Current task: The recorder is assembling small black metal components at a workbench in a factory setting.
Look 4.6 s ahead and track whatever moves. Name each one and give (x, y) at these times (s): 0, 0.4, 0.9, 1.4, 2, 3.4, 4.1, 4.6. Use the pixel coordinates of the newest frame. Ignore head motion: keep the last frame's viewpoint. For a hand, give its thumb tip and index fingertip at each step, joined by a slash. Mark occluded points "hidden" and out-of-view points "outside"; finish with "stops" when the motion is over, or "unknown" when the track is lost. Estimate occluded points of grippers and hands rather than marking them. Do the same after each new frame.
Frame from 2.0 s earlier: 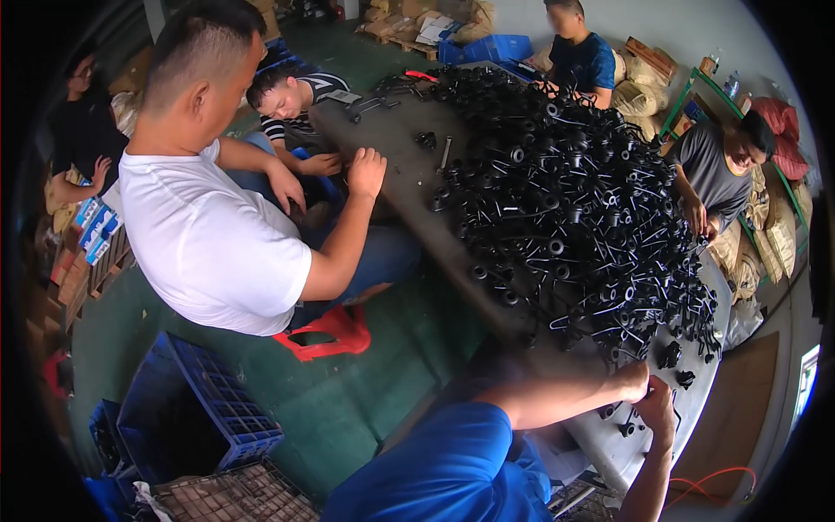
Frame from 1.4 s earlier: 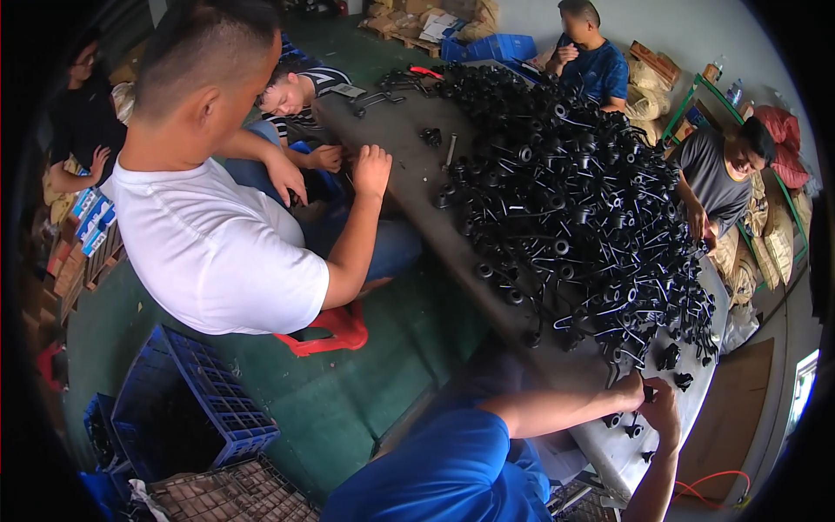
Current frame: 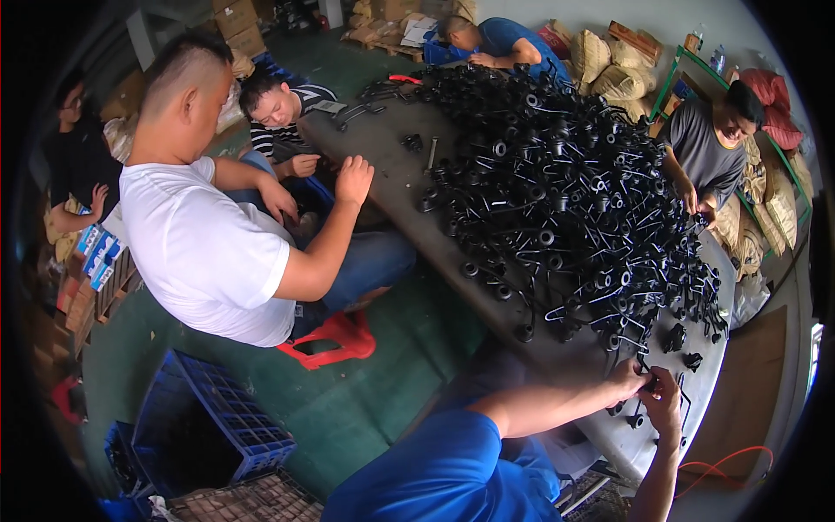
left hand: (652, 372)/(642, 380) (648, 377)/(638, 372) (643, 381)/(637, 364) (640, 381)/(635, 366) (638, 378)/(635, 363) (637, 390)/(638, 364) (649, 388)/(645, 371) (655, 396)/(644, 370)
right hand: (643, 393)/(653, 371) (643, 395)/(659, 371) (637, 405)/(650, 389) (643, 415)/(655, 402) (648, 396)/(653, 384) (648, 400)/(662, 380) (647, 404)/(652, 398) (647, 411)/(652, 400)

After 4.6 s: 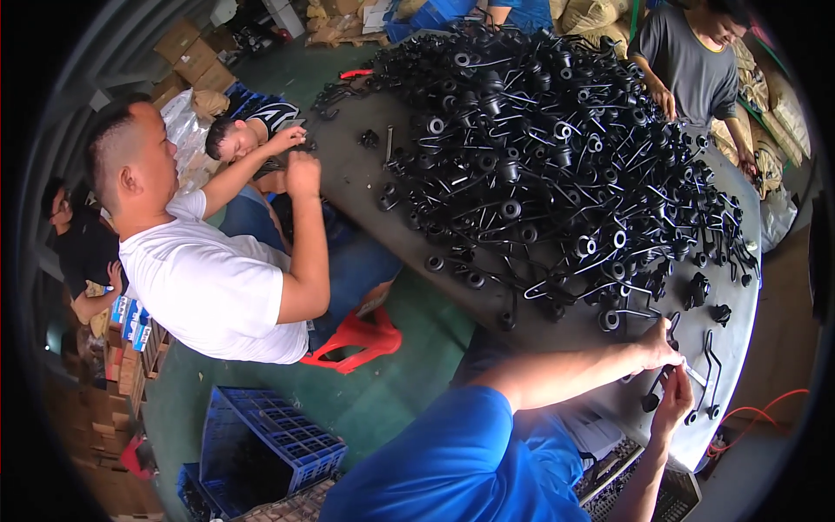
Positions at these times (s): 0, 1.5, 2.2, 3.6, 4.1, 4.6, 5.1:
black bent wire frame with clamp: (664, 363) (669, 364) (669, 365) (667, 365) (666, 361) (665, 376) (657, 346)
left hand: (680, 360)/(667, 327) (683, 356)/(672, 335) (682, 354)/(671, 334) (678, 352)/(670, 333) (678, 350)/(670, 332) (678, 362)/(670, 340) (664, 343)/(658, 316)
right hand: (674, 376)/(679, 362) (679, 369)/(681, 363) (680, 366)/(680, 363) (694, 355)/(677, 369) (687, 358)/(671, 374) (682, 367)/(666, 381) (686, 400)/(699, 389)

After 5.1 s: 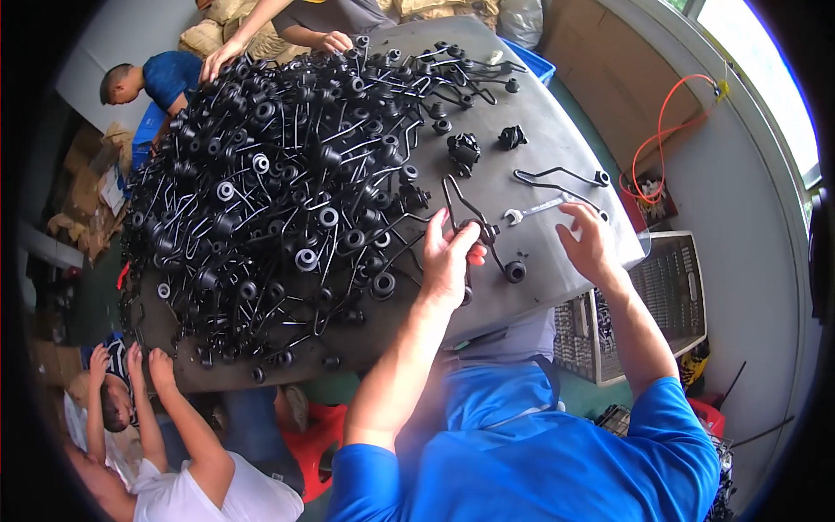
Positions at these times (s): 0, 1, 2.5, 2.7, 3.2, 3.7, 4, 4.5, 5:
black bent wire frame with clamp: (475, 232) (455, 222) (556, 251) (681, 256) (624, 348) hidden hidden hidden hidden
black bent wire frame with coiled ends: (564, 184) (564, 184) (564, 184) (564, 184) (564, 184) (564, 184) (555, 187) (482, 252) (482, 252)
silver open-ended wrench: (538, 207) (504, 236) (523, 231) stops
left hand: (474, 226)/(453, 209) (455, 219)/(443, 205) (562, 283)/(557, 238) (596, 389)/(629, 369) (685, 430)/(677, 406) (684, 412)/(678, 391) (599, 425)/(607, 411) (482, 285)/(484, 262) (487, 247)/(478, 215)
right hand: (561, 230)/(562, 209) (516, 253)/(517, 244) (547, 295)/(550, 267) (666, 260)/(660, 261) (624, 345)/(620, 350) (617, 200)/(629, 174) (548, 195)/(557, 162) (485, 181)/(488, 155) (488, 166)/(492, 145)

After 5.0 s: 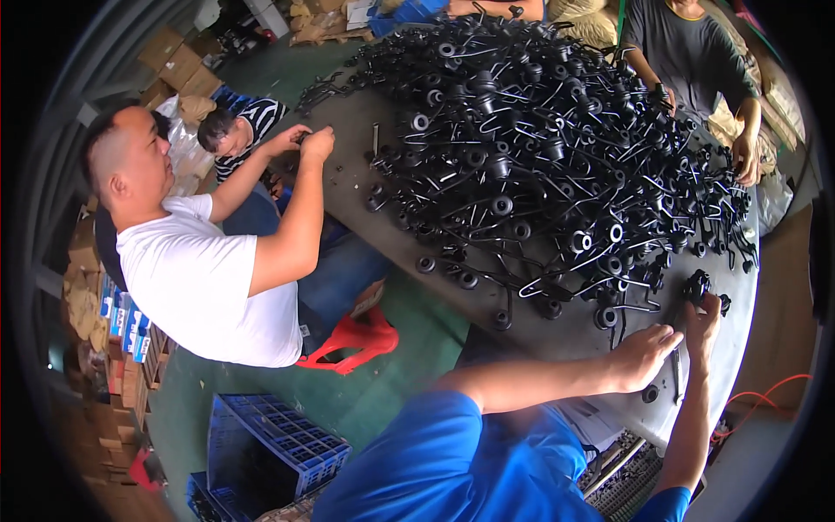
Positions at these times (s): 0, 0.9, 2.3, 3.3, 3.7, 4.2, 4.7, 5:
silver open-ended wrench: (676, 372) (712, 369) hidden hidden hidden hidden hidden hidden
black metal clamp with bolt: (697, 286) (696, 287) (700, 356) (701, 346) stops
left hand: (659, 357)/(676, 333) (685, 302)/(689, 279) (703, 369)/(701, 350) (704, 345)/(695, 337) (704, 347)/(696, 337) (706, 343)/(697, 334) (705, 354)/(699, 340) (705, 345)/(699, 332)
right hand: (691, 304)/(704, 294) (706, 375)/(711, 372) (705, 357)/(698, 357) (708, 356)/(703, 352) (708, 364)/(704, 360) (707, 364)/(705, 355) (706, 359)/(698, 349) (715, 354)/(712, 344)

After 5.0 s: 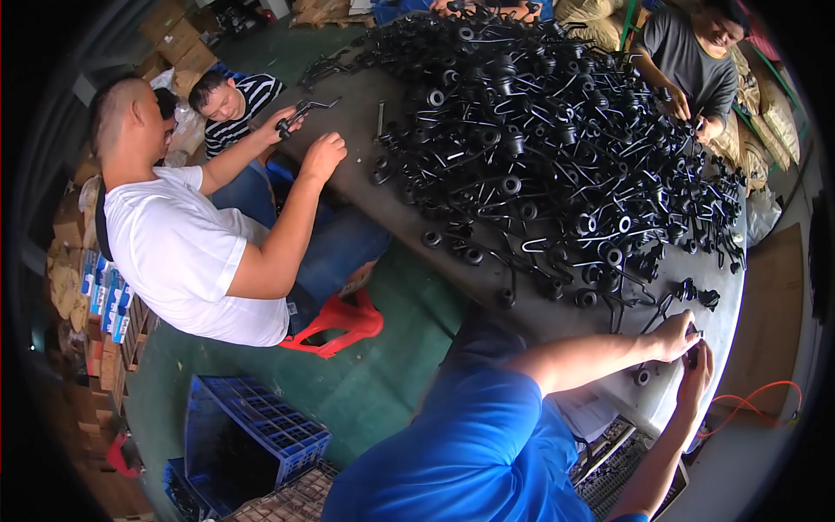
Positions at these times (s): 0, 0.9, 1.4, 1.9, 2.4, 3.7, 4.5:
black bent wire frame with coiled ends: (656, 358) (656, 346) (655, 352) (650, 339) (632, 338) (661, 345) (651, 340)
black metal clamp with bolt: (691, 335) (683, 335) (686, 344) (678, 328) (650, 320) hidden (663, 329)
left hand: (693, 336)/(688, 324) (676, 349)/(681, 335) (679, 339)/(681, 332) (676, 309)/(674, 309) (643, 304)/(642, 306) (672, 348)/(668, 328) (664, 325)/(658, 313)
right hand: (703, 347)/(700, 337) (681, 348)/(687, 331) (673, 346)/(686, 331) (670, 331)/(684, 313) (648, 333)/(659, 309) (724, 418)/(704, 381) (705, 423)/(698, 415)

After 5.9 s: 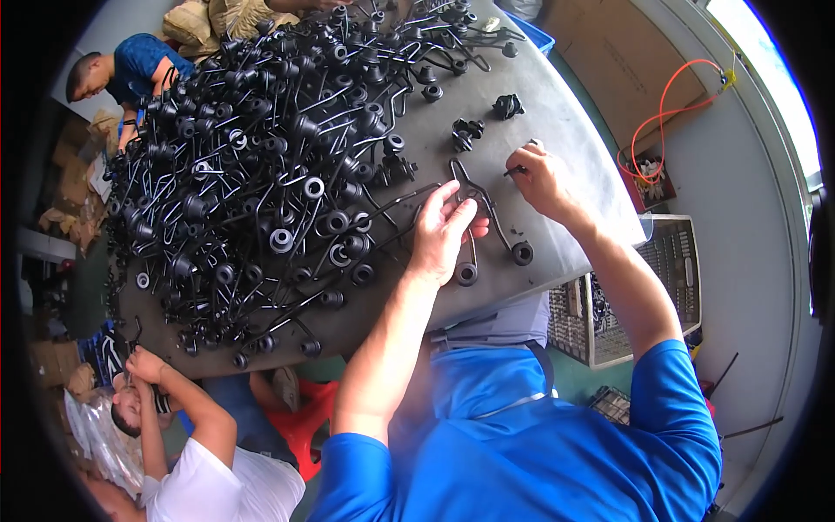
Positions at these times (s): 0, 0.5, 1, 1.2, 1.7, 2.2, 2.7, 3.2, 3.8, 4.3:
black bent wire frame with coiled ends: (480, 215) (479, 214) (478, 212) (478, 212) (476, 214) (473, 216) (474, 215) (499, 232) (502, 234) (508, 227)
black metal clamp with bolt: (470, 198) (471, 198) (469, 196) (468, 196) (468, 196) (473, 206) (472, 204) (477, 220) (488, 223) (497, 213)
small black clamp plate: (517, 170) (512, 176) (490, 206) (491, 207) (487, 206) (479, 206) (479, 205) (486, 219) (500, 222) hidden
small black metal washer cap: (531, 177) (531, 177) (531, 177) (531, 177) (531, 177) (531, 177) (522, 179) (496, 221) (507, 223) hidden
left hand: (470, 203)/(459, 185) (467, 204)/(459, 185) (469, 203)/(459, 184) (478, 204)/(456, 185) (483, 205)/(457, 186) (472, 189)/(459, 182) (469, 181)/(465, 183) (466, 187)/(489, 198) (477, 196)/(494, 199) (498, 202)/(498, 193)
right hand: (518, 175)/(512, 166) (517, 176)/(513, 164) (493, 197)/(498, 199) (497, 196)/(497, 196) (502, 209)/(492, 203) (532, 238)/(529, 226) (526, 190)/(524, 177) (503, 229)/(499, 213) (538, 201)/(537, 188) (522, 218)/(519, 210)

